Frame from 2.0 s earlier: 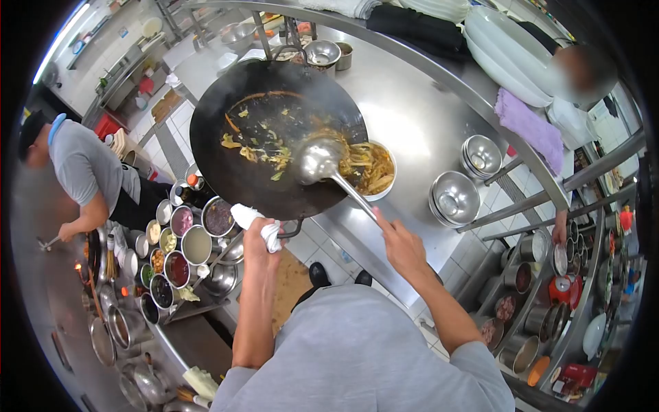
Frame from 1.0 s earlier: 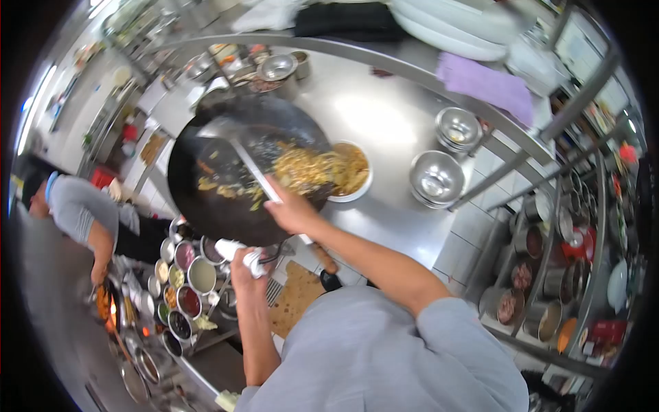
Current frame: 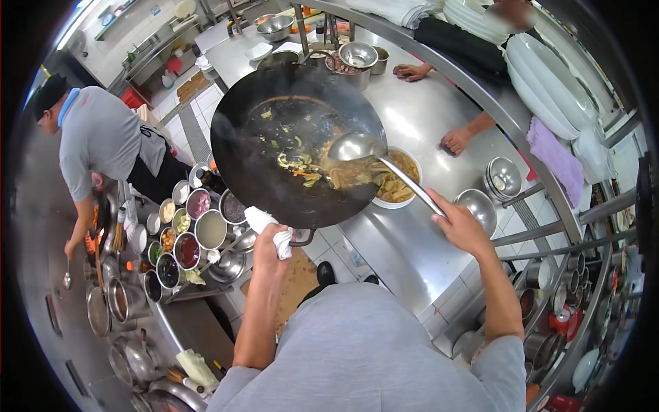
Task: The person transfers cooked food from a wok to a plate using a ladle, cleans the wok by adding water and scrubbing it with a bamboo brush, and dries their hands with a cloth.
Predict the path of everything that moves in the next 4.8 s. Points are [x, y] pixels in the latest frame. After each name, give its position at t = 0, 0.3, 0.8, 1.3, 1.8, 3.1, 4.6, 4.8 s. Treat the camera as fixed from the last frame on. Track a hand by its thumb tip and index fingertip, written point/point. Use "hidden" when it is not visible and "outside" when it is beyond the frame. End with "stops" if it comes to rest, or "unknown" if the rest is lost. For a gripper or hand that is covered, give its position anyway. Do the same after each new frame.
large black wok: [298, 146] [298, 146] [304, 146] [304, 144] [301, 146] [290, 139] outside outside
long steel ladle with wooden grip: [410, 183] [426, 193] [433, 200] [451, 186] [448, 188] [437, 190] outside outside
white cloth: [270, 229] [272, 226] [277, 224] [276, 226] [271, 226] [253, 218] outside outside
left hand: [279, 222]/[280, 221] [284, 221]/[283, 220] [288, 221]/[286, 219] [287, 222]/[286, 221] [281, 221]/[282, 221] [262, 213]/[263, 211] outside outside
right hand: [438, 215]/[432, 186] [455, 229]/[450, 200] [466, 226]/[452, 202] [487, 217]/[472, 191] [480, 215]/[464, 191] [465, 220]/[450, 193] outside/[193, 409] outside/[177, 411]

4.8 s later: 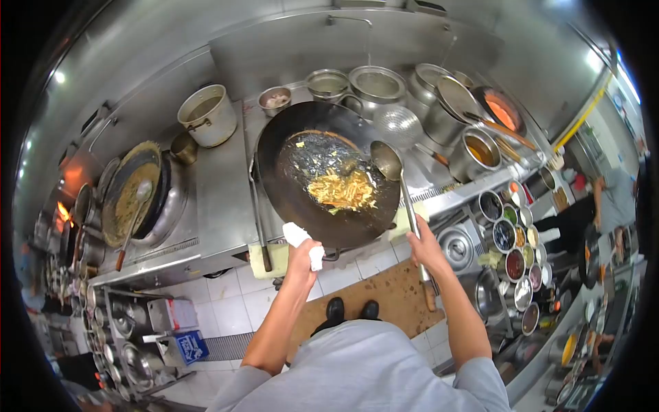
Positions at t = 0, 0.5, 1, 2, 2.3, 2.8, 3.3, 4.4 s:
large black wok: [327, 175] [313, 150] [308, 143] [310, 138] [310, 138] [315, 139] [300, 144] [295, 138]
long steel ladle with wooden grip: [410, 214] [336, 182] [329, 97] [358, 103] [366, 124] [349, 142] [327, 173] [347, 168]
white cloth: [304, 243] [289, 201] [296, 189] [236, 238] [274, 225] [305, 188] [284, 195] [266, 182]
left hand: [316, 240]/[312, 237] [300, 196]/[290, 194] [303, 179]/[303, 182] [231, 227]/[243, 227] [270, 211]/[283, 214] [308, 179]/[307, 179] [290, 189]/[286, 188] [272, 179]/[264, 175]
right hand: [409, 232]/[415, 213] [346, 181]/[334, 181] [326, 93]/[324, 98] [352, 111]/[358, 108] [369, 145]/[374, 134] [360, 161]/[359, 145] [343, 203]/[344, 185] [349, 186]/[349, 182]

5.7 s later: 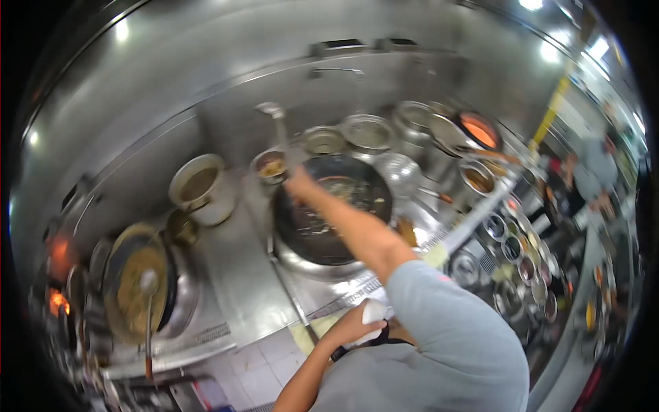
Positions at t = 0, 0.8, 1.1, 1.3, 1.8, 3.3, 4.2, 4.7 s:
long steel ladle with wooden grip: [286, 149] [351, 154] [343, 153] [364, 154] [383, 222] [414, 157] [422, 187] [393, 257]
white cloth: [375, 312] [403, 312] [387, 320] [368, 330] [302, 379] [350, 336] [330, 345] [373, 395]
left hand: [384, 321]/[375, 302] [406, 321]/[402, 297] [393, 328]/[385, 304] [379, 337]/[367, 314] [296, 374]/[314, 366] [350, 333]/[350, 320] [313, 335]/[333, 326] [375, 390]/[378, 382]
right hand: [285, 180]/[296, 172] [349, 158]/[352, 161] [348, 150]/[350, 154] [373, 152]/[373, 158] [397, 232]/[401, 236] [415, 175]/[416, 171] [435, 189]/[439, 196] [411, 284]/[408, 283]

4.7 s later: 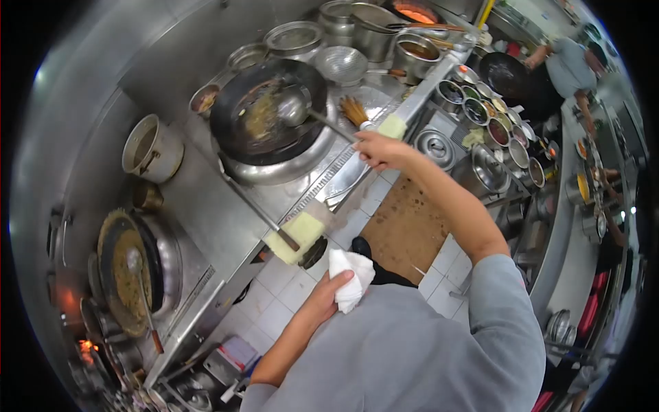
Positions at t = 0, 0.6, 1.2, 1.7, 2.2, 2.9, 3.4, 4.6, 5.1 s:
long steel ladle with wooden grip: [332, 126] [303, 128] [303, 128] [303, 128] [303, 128] [302, 128] [354, 81] [379, 89] [379, 89]
white cloth: [350, 277] [418, 305] [481, 314] [480, 328] [465, 310] [349, 273] [348, 202] [281, 271] [308, 278]
bamboo wok brush: [356, 115] [356, 115] [356, 115] [356, 115] [356, 115] [356, 115] [356, 115] [306, 70] [268, 111]
left hand: [347, 269]/[354, 262] [420, 295]/[425, 289] [490, 310]/[483, 307] [490, 328]/[482, 313] [478, 314]/[463, 289] [359, 271]/[353, 256] [340, 195]/[340, 183] [270, 268]/[275, 257] [308, 271]/[296, 268]
right hand: [350, 138]/[349, 140] [408, 236]/[404, 224] [517, 311]/[515, 304] [436, 355]/[434, 352] [462, 275]/[461, 267] [328, 131]/[317, 142] [364, 103]/[364, 102] [334, 71]/[324, 49] [288, 103]/[285, 94]

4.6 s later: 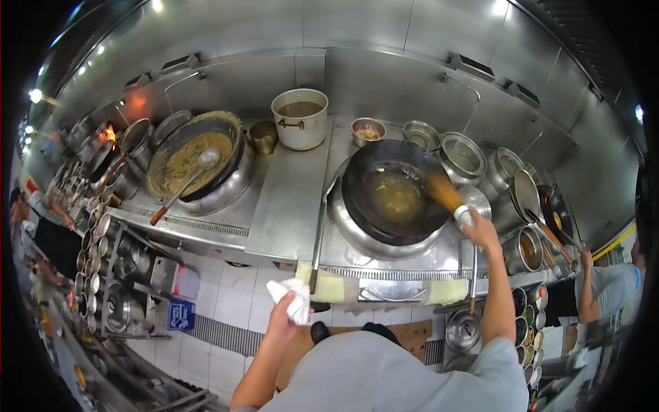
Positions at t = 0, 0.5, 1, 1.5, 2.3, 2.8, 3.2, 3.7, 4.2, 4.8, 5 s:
large black wok: [396, 191] [396, 191] [396, 191] [396, 191] [400, 189] [398, 190] [397, 191] [395, 197] [415, 183] [437, 178] [419, 187]
white cloth: [292, 299] [301, 322] [308, 319] [325, 312] [371, 230] [374, 229] [376, 236] [375, 239] [405, 196] [424, 196] [404, 203]
bamboo wok brush: [450, 199] [398, 201] [422, 204] [380, 175] [458, 241] [435, 251] [449, 272] [439, 268] [438, 257] [437, 257] [448, 263]
left hand: [290, 291]/[299, 287] [307, 319]/[302, 308] [317, 315]/[311, 303] [319, 303]/[327, 296] [368, 213]/[378, 219] [381, 221]/[380, 221] [382, 230]/[380, 228] [382, 233]/[380, 229] [415, 197]/[409, 191] [434, 201]/[417, 185] [413, 205]/[399, 197]
right hand: [464, 221]/[474, 198] [417, 210]/[421, 200] [438, 211]/[440, 199] [387, 191]/[394, 177] [461, 265]/[473, 255] [433, 270]/[436, 267] [446, 281]/[446, 282] [447, 276]/[442, 276] [447, 259]/[442, 263] [450, 252]/[443, 257] [462, 259]/[453, 263]

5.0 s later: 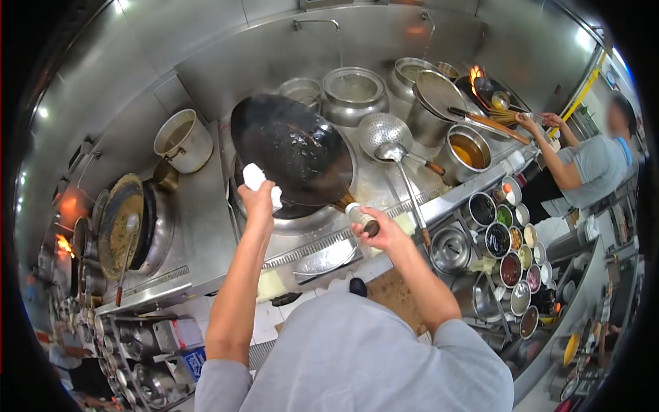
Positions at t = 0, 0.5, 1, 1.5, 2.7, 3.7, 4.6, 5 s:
large black wok: [291, 150] [288, 165] [288, 162] [288, 162] [288, 162] [288, 162] [284, 164] [261, 163]
long steel ladle with wooden grip: [409, 193] [409, 193] [389, 165] [363, 101] [419, 160] [381, 100] [347, 168] [356, 165]
white cloth: [261, 183] [277, 215] [282, 250] [255, 322] [245, 303] [263, 316] [286, 216] [270, 256]
left hand: [268, 180]/[255, 179] [281, 208]/[278, 208] [268, 234]/[282, 235] [242, 318]/[248, 309] [234, 297]/[243, 290] [254, 311]/[260, 304] [288, 205]/[289, 204] [260, 240]/[273, 241]
right hand: [363, 204]/[357, 213] [385, 222]/[395, 213] [385, 188]/[387, 191] [361, 101]/[363, 103] [423, 161]/[425, 165] [378, 109]/[381, 108] [369, 180]/[362, 182] [372, 184]/[360, 182]

